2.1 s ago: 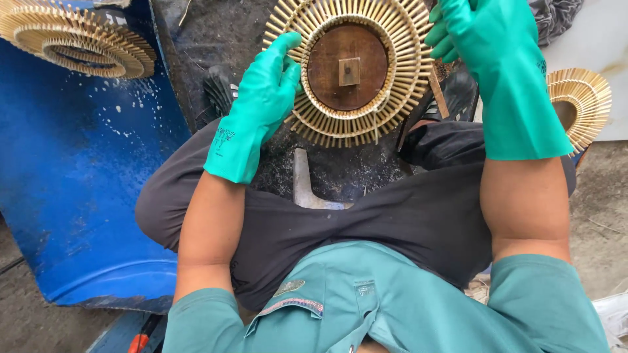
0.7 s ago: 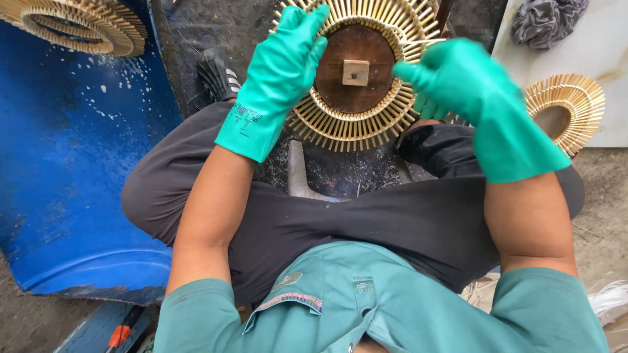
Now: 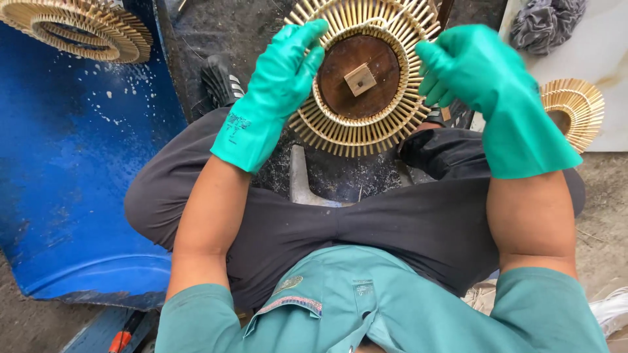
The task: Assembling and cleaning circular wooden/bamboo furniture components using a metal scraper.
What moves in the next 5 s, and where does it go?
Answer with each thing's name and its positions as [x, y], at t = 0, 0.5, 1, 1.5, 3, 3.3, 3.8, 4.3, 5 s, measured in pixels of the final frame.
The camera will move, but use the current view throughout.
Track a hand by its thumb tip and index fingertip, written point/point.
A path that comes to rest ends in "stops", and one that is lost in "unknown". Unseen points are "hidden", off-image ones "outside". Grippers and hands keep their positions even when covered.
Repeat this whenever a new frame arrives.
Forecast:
bamboo spoked ring with wooden center disc: [358, 76] [349, 61] [354, 68] [354, 61] [360, 74] [360, 63] stops
long flat metal scraper: [446, 14] [446, 14] [435, 74] [555, 200] [471, 239] [467, 228] [469, 233] [462, 211] [480, 228]
left hand: [319, 51]/[322, 25] [360, 113]/[332, 47] [356, 112]/[337, 46] [370, 91]/[330, 39] [349, 115]/[348, 49] [345, 104]/[354, 36] [331, 102]/[362, 42] [368, 101]/[359, 31] [367, 98]/[359, 29]
right hand: [421, 41]/[425, 64] [435, 50]/[444, 73] [412, 80]/[422, 80] [497, 117]/[536, 72] [433, 168]/[424, 148] [439, 168]/[435, 146] [436, 167]/[429, 145] [426, 147]/[418, 124] [444, 160]/[433, 143]

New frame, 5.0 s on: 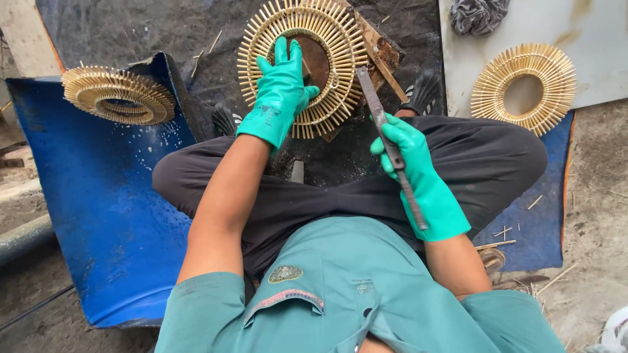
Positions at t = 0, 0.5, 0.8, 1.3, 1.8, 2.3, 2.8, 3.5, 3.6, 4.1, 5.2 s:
bamboo spoked ring with wooden center disc: [303, 67] [304, 67] [305, 65] [304, 66] [306, 67] [307, 65] [309, 66] [312, 69] [311, 71] [316, 70] [305, 68]
long flat metal scraper: [391, 149] [392, 146] [387, 151] [385, 147] [386, 157] [389, 157] [388, 153] [389, 149] [387, 158] [389, 157] [454, 137]
left hand: [316, 93]/[293, 41] [315, 97]/[298, 40] [315, 95]/[300, 39] [317, 91]/[304, 39] [320, 95]/[317, 48] [324, 95]/[300, 43] [321, 97]/[315, 48] [323, 101]/[312, 47] [320, 102]/[314, 48] [320, 109]/[328, 62] [326, 110]/[316, 80]
right hand: [392, 124]/[384, 114] [386, 124]/[377, 110] [392, 130]/[385, 122] [394, 127]/[390, 114] [382, 136]/[377, 120] [384, 133]/[378, 118] [384, 135]/[379, 121] [389, 132]/[385, 118] [384, 136]/[380, 121] [384, 136]/[381, 119] [401, 115]/[400, 96]

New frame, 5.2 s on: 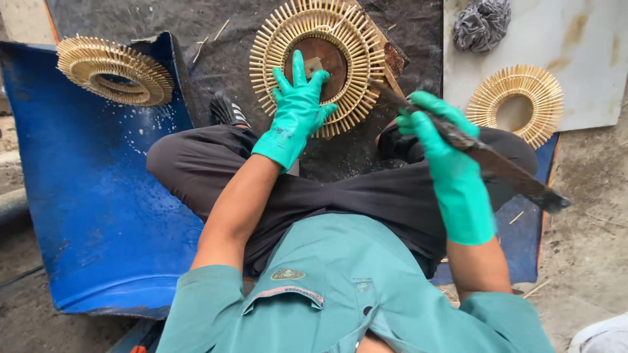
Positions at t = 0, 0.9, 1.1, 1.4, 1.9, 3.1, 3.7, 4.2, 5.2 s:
long flat metal scraper: [466, 144] [422, 127] [423, 130] [420, 120] [437, 126] [352, 22] stops
left hand: [333, 109]/[326, 79] [316, 100]/[316, 49] [321, 102]/[312, 42] [322, 97]/[317, 43] [330, 93]/[310, 34] [289, 78]/[269, 55] [287, 85]/[279, 59] [316, 136]/[335, 118] [263, 99]/[257, 88]
right hand: [416, 119]/[415, 101] [381, 113]/[382, 102] [380, 113]/[381, 102] [384, 108]/[386, 95] [394, 102]/[395, 88] [403, 21]/[409, 42] [339, 34]/[362, 46] [393, 19]/[407, 27] [354, 50]/[363, 57]

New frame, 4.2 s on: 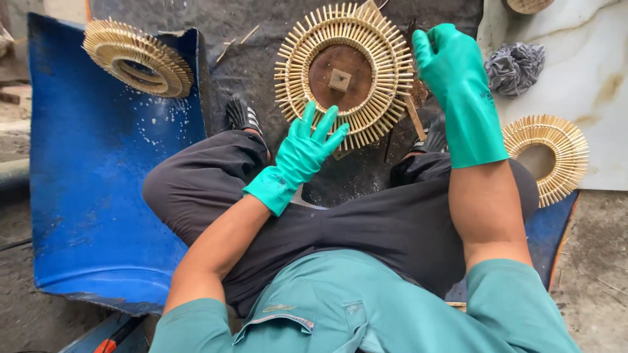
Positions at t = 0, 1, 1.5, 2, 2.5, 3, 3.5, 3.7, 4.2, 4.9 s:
bamboo spoked ring with wooden center disc: [342, 76] [326, 76] [327, 82] [334, 81] [329, 92] [327, 90] [328, 88] [323, 83] [329, 86] [339, 102]
left hand: [321, 139]/[344, 124] [272, 94]/[268, 82] [326, 107]/[312, 50] [341, 126]/[350, 55] [327, 109]/[326, 85] [201, 54]/[262, 62] [279, 82]/[254, 65] [310, 92]/[289, 46] [296, 69]/[273, 40] [292, 89]/[278, 75]
right hand: [417, 35]/[430, 46] [372, 60]/[380, 68] [373, 67]/[382, 76] [383, 77]/[399, 83] [425, 54]/[439, 60] [414, 60]/[395, 74] [404, 61]/[405, 64] [419, 55]/[420, 62] [440, 52]/[442, 58] [437, 41]/[436, 47]

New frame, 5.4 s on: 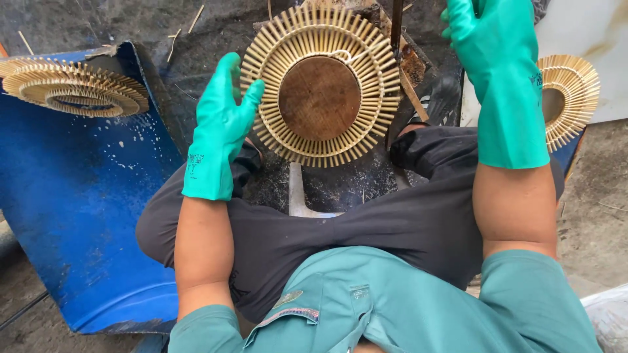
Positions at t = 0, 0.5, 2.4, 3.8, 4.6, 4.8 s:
bamboo spoked ring with wooden center disc: [320, 88] [320, 95] [350, 100] [328, 97] [330, 91] [330, 87]
left hand: [260, 85]/[234, 59] [301, 54]/[294, 36] unknown
right hand: outside [372, 41]/[393, 46] [362, 34]/[369, 37] [375, 31]/[404, 46] [383, 38]/[404, 67] [379, 40]/[398, 54]

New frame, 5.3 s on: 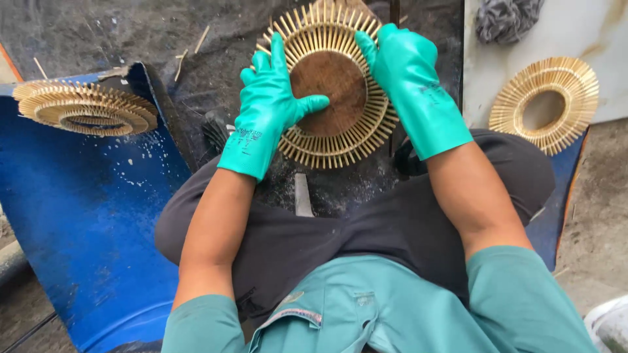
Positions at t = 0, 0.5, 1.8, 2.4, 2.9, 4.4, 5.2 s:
bamboo spoked ring with wooden center disc: [328, 88] [329, 80] [321, 86] [321, 86] [321, 86] [313, 79] [313, 80]
long flat metal scraper: [394, 15] hidden [384, 63] [413, 65] [406, 61] [446, 145] [389, 196]
flat bamboo strip: hidden hidden [373, 89] [418, 26] [402, 34] [448, 105] [391, 164]
left hand: [324, 104]/[270, 31] [329, 104]/[280, 33] [362, 68]/[357, 59] [356, 89]/[358, 74] [360, 107]/[352, 97] [326, 106]/[309, 52] [326, 111]/[309, 53]
right hand: [360, 36]/[389, 43] [370, 13]/[393, 33] [398, 116]/[406, 113] [385, 94]/[384, 76] [387, 95]/[388, 83] [456, 119]/[420, 123] [393, 176]/[363, 184]

